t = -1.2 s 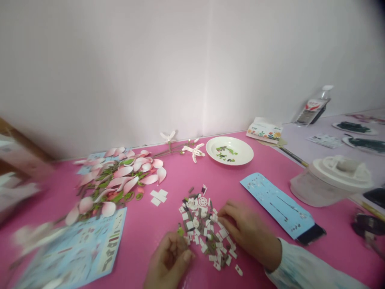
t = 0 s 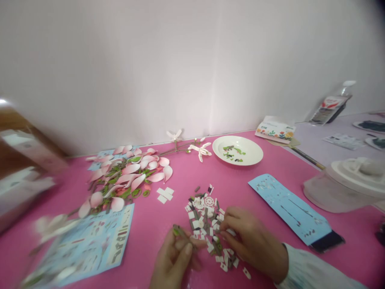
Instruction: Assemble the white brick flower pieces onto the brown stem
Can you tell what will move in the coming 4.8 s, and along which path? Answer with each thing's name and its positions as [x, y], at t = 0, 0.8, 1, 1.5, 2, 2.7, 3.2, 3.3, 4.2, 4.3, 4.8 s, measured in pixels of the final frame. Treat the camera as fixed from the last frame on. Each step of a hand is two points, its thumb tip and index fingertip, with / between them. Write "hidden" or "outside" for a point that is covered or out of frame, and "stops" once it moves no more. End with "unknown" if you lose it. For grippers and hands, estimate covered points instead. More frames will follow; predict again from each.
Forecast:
brown brick stem with green piece: [180, 234] [183, 232] [183, 231] [183, 231] [184, 232] [187, 235] [190, 233] [189, 233] [177, 227] stops
left hand: [192, 240]/[191, 237] [191, 241]/[192, 233] [192, 242]/[191, 234] [194, 242]/[191, 234] [194, 243]/[192, 235] [197, 249]/[191, 250] [196, 247]/[192, 248] [195, 246]/[193, 245] [189, 237]/[184, 244] stops
right hand: [224, 229]/[224, 236] [221, 231]/[220, 239] [221, 236]/[221, 246] [223, 227]/[222, 236] [220, 234]/[222, 245] [217, 233]/[219, 243] [221, 226]/[221, 235] [222, 225]/[221, 235] [224, 223]/[211, 216] [222, 228]/[206, 219] [219, 235]/[201, 224]

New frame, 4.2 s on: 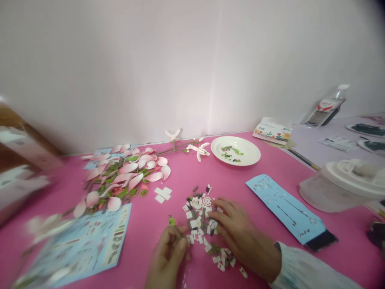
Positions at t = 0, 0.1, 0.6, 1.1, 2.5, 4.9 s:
brown brick stem with green piece: [175, 226] [174, 226] [176, 227] [175, 227] [176, 228] [184, 248]
left hand: [187, 237]/[182, 244] [186, 237]/[181, 243] [187, 237]/[183, 243] [187, 236]/[182, 244] [187, 239]/[183, 248] [196, 251]/[198, 258]
right hand: [222, 223]/[209, 216] [220, 227]/[204, 218] [217, 234]/[199, 224] [219, 231]/[204, 229] [227, 219]/[220, 219] [228, 216]/[220, 213]

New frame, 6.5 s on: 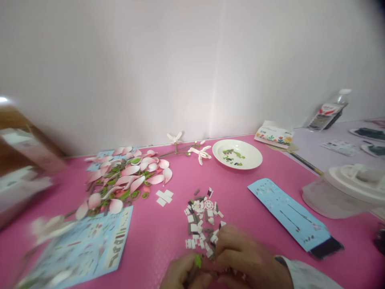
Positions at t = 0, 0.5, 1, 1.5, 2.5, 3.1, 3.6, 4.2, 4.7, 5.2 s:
brown brick stem with green piece: [196, 266] [200, 273] [192, 259] [185, 250] [183, 252] [182, 250] [185, 252] [186, 253] stops
right hand: [217, 275]/[210, 272] [217, 278]/[212, 280] [222, 229]/[224, 239] [223, 219]/[224, 226] [182, 196]/[186, 199] [205, 252]/[201, 250] [207, 261]/[203, 255] [209, 263]/[198, 257] [213, 260]/[200, 260] [212, 253]/[212, 259]

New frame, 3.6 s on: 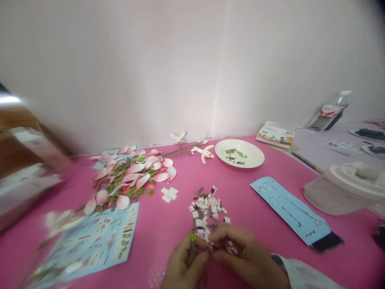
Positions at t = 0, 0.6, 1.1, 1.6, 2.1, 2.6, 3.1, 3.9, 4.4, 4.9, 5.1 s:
brown brick stem with green piece: [192, 243] [194, 244] [195, 247] [196, 247] [179, 232] [178, 229] [180, 230] [204, 247] [204, 252] stops
tiny black brick piece: hidden hidden hidden hidden hidden hidden [222, 229] [213, 258] [213, 261] stops
left hand: [208, 250]/[209, 250] [212, 252]/[210, 252] [211, 257]/[211, 254] [209, 252]/[212, 252] [186, 234]/[193, 229] [186, 231]/[192, 231] [193, 236]/[193, 222] [213, 261]/[209, 257] [214, 266]/[209, 258] [214, 267]/[209, 260] [215, 269]/[208, 265]
right hand: [214, 252]/[209, 246] [216, 253]/[206, 247] [220, 250]/[208, 250] [218, 244]/[218, 251] [227, 219]/[227, 227] [227, 219]/[229, 224] [225, 230]/[223, 231] [216, 255]/[215, 261] [217, 255]/[216, 263] [219, 257]/[213, 260] [220, 257]/[215, 262]

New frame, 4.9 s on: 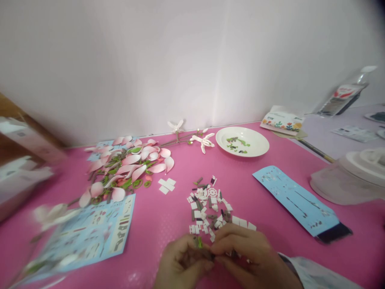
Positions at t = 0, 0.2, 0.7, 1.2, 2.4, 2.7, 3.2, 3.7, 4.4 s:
left hand: [213, 263]/[208, 255] [214, 264]/[207, 260] [214, 265]/[207, 259] [215, 264]/[207, 259] [215, 262]/[207, 258] [215, 264]/[206, 260] [214, 264]/[205, 261] [214, 266]/[207, 263] [214, 267]/[207, 265]

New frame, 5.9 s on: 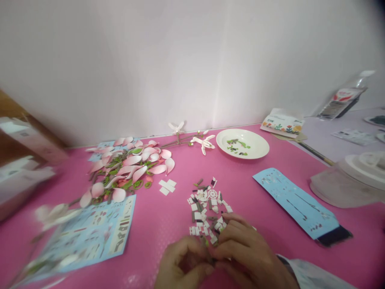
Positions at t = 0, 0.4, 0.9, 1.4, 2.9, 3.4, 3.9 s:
brown brick stem with green piece: [208, 251] [208, 253] [208, 253] [207, 253] [215, 255] hidden hidden
right hand: [217, 256]/[216, 261] [215, 257]/[215, 263] [216, 257]/[214, 263] [215, 256]/[214, 262] [221, 272]/[239, 284] unknown

